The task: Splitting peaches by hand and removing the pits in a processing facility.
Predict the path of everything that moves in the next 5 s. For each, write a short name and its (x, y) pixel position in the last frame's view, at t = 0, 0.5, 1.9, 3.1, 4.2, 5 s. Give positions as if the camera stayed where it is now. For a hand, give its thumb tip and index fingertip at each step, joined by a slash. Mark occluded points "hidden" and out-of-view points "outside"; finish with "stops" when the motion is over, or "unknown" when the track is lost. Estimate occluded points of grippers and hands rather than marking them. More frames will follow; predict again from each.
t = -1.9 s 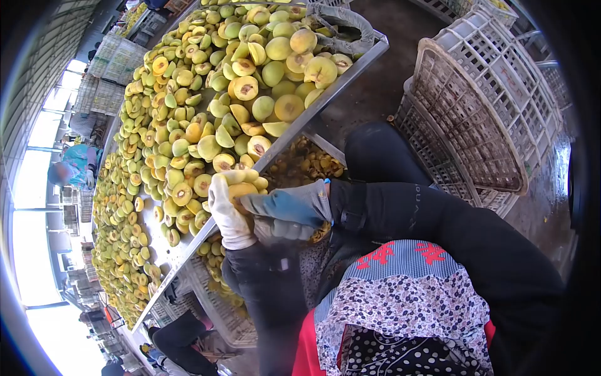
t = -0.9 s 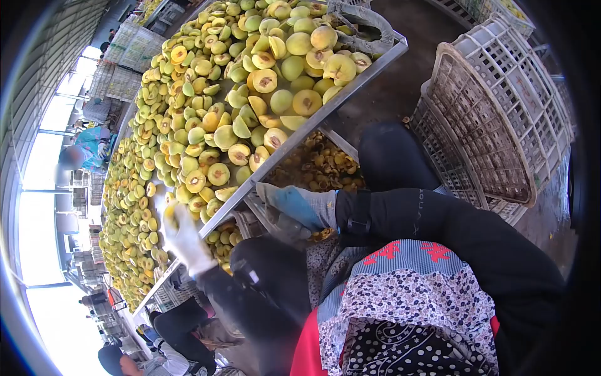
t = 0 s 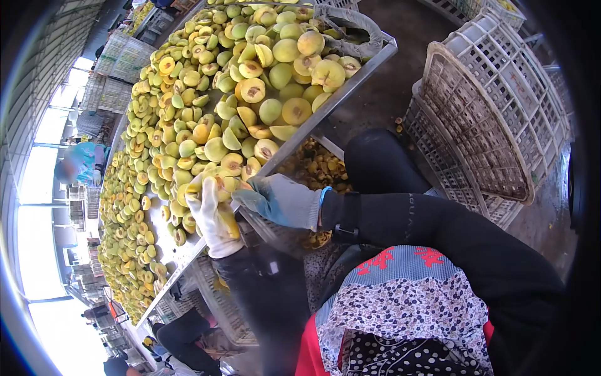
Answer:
small metal pitting knife: (235, 192) (238, 194) (241, 202) (251, 196) (242, 199) (238, 215)
yellow peach half: (222, 190) (229, 193) (242, 197) hidden hidden hidden
yellow peach half: (212, 174) (212, 174) (212, 174) (212, 174) (237, 200) (240, 218)
left hand: (215, 182)/(203, 174) (244, 183)/(203, 182) (214, 176)/(242, 176) (198, 191)/(190, 191) (222, 192)/(223, 178) (216, 189)/(242, 197)
right hand: (239, 197)/(244, 200) (241, 201)/(249, 204) (246, 202)/(266, 240) (255, 205)/(265, 204) (241, 205)/(253, 220) (245, 215)/(271, 243)

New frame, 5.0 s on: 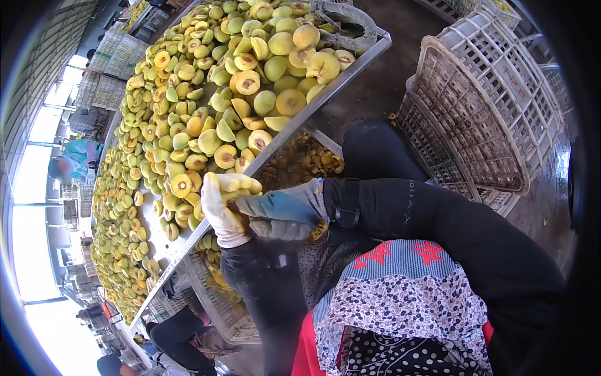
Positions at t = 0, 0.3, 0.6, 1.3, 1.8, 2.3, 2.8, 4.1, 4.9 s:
small metal pitting knife: (232, 203) (232, 203) (246, 202) (240, 171) (238, 181) (240, 185) hidden (236, 207) (244, 170)
yellow peach half: (235, 197) (232, 194) (180, 243) hidden hidden hidden hidden hidden hidden
yellow peach half: (225, 156) (225, 156) (225, 156) (207, 164) (227, 180) (234, 186) (236, 188) (238, 201) hidden
left hand: (210, 177)/(236, 186) (198, 181)/(219, 174) (158, 232)/(165, 225) (210, 164)/(200, 157) (241, 171)/(217, 162) (238, 173)/(209, 163) (202, 183)/(212, 164) (204, 185)/(224, 166) (206, 163)/(195, 166)
right hand: (239, 203)/(265, 233) (241, 203)/(267, 235) (250, 204)/(265, 236) (246, 182)/(241, 189) (241, 182)/(250, 190) (242, 192)/(249, 202) (246, 200)/(259, 202) (245, 208)/(272, 240) (251, 178)/(252, 197)

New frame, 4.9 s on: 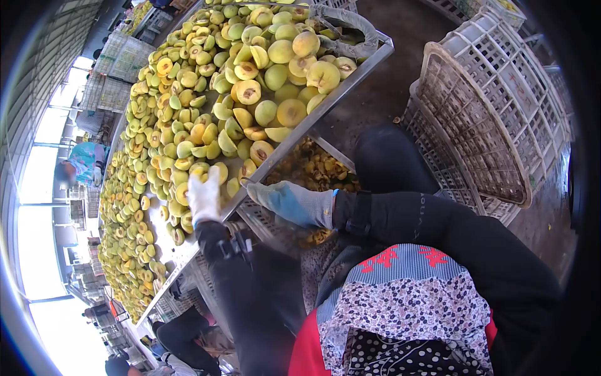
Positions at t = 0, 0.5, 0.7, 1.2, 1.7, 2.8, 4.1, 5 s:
small metal pitting knife: (245, 182) (237, 189) (240, 192) (241, 200) (244, 201) (240, 209) (239, 200) (247, 210)
yellow peach half: (216, 174) (228, 188) (230, 191) (233, 195) (236, 199) (193, 256) hidden hidden
yellow peach half: (183, 194) (183, 194) (183, 194) (183, 194) (183, 194) (183, 194) (233, 194) (245, 206)
left hand: (209, 173)/(198, 175) (219, 179)/(211, 173) (239, 183)/(219, 171) (210, 191)/(219, 172) (211, 194)/(226, 176) (179, 237)/(171, 233) (200, 190)/(224, 173) (212, 185)/(240, 176)
right hand: (252, 191)/(253, 208) (240, 196)/(247, 202) (244, 196)/(251, 200) (243, 205)/(253, 208) (243, 210)/(255, 218) (247, 210)/(271, 239) (240, 205)/(254, 209) (247, 217)/(259, 232)

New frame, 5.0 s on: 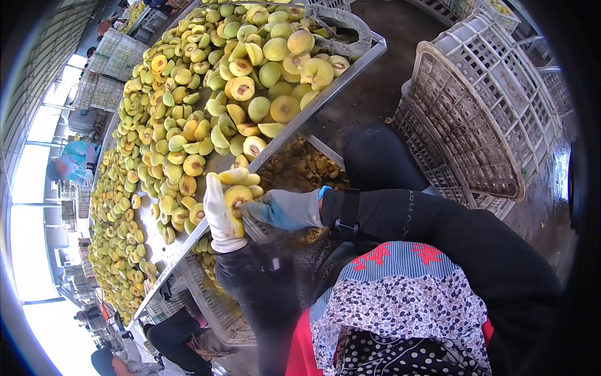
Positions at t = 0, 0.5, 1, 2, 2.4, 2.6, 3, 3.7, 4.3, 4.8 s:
small metal pitting knife: (239, 204) (229, 213) (234, 223) (230, 181) (230, 193) (232, 196) (236, 202) stops
yellow peach half: (238, 200) (229, 208) (188, 239) hidden hidden hidden hidden hidden hidden hidden
yellow peach half: (198, 213) (198, 213) (207, 203) (222, 185) (222, 189) (225, 193) (232, 197) (234, 195) (236, 200) (198, 221)
left hand: (205, 177)/(233, 170) (200, 190)/(229, 189) (163, 236)/(170, 224) (208, 186)/(209, 172) (225, 181)/(209, 169) (202, 185)/(211, 174) (205, 180)/(227, 175) (206, 177)/(235, 178) (209, 179)/(235, 187) (170, 218)/(180, 207)
right hand: (240, 211)/(251, 227) (236, 212)/(266, 238) (245, 231)/(263, 250) (237, 188)/(239, 194) (233, 198)/(241, 197) (233, 200)/(243, 201) (238, 208)/(249, 219) (239, 202)/(257, 231) (237, 206)/(258, 234) (244, 200)/(270, 233)

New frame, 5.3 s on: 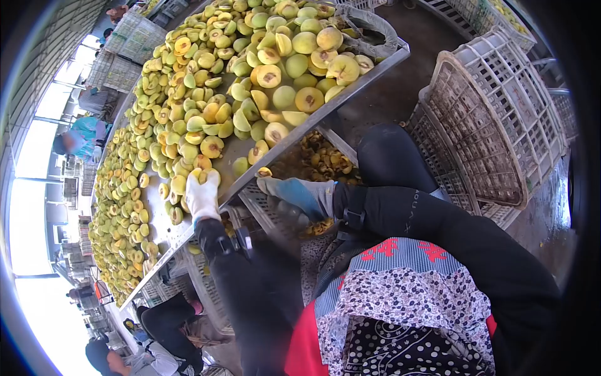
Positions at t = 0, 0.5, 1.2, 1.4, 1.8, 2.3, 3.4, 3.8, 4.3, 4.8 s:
small metal pitting knife: (260, 178) (258, 170) (254, 171) (251, 175) (253, 181) (256, 184) (260, 176) (270, 129) (253, 164) (254, 171)
yellow peach half: (200, 177) (219, 172) (236, 175) (244, 175) (248, 178) (253, 178) (193, 246) hidden hidden hidden
yellow peach half: hidden hidden hidden hidden hidden hidden hidden (225, 152) (233, 164) (251, 166)
left hand: (208, 173)/(193, 172) (211, 162)/(213, 155) (246, 163)/(226, 156) (244, 160)/(227, 155) (217, 165)/(236, 153) (229, 159)/(254, 156) (166, 222)/(163, 219) (239, 155)/(228, 148) (235, 158)/(230, 143) (237, 156)/(245, 146)
right hand: (262, 180)/(275, 204) (263, 169)/(283, 201) (256, 177)/(257, 188) (252, 179)/(258, 185) (253, 185)/(264, 195) (256, 189)/(265, 205) (265, 175)/(275, 212) (272, 134)/(282, 171) (260, 173)/(262, 179) (257, 176)/(262, 189)

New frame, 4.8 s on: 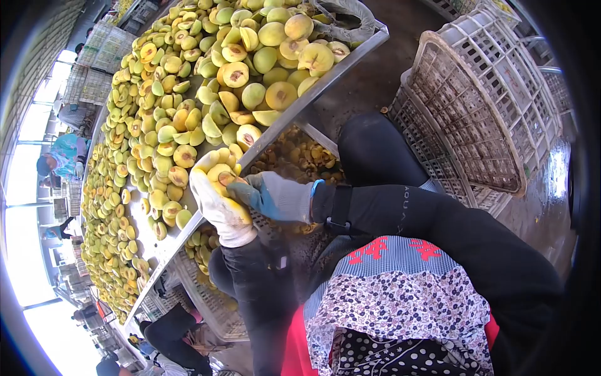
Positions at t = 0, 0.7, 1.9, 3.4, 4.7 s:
small metal pitting knife: (226, 182) (225, 191) (277, 66) (266, 65) (219, 177)
yellow peach half: hidden hidden hidden (199, 126) (211, 175)
left hand: (204, 171)/(213, 157) (199, 175)/(210, 157) (299, 199)/(297, 202) (211, 124)/(196, 112) (212, 162)/(173, 167)
right hand: (230, 189)/(238, 199) (232, 193)/(254, 224) (282, 73)/(288, 129) (264, 70)/(261, 111) (219, 184)/(231, 194)

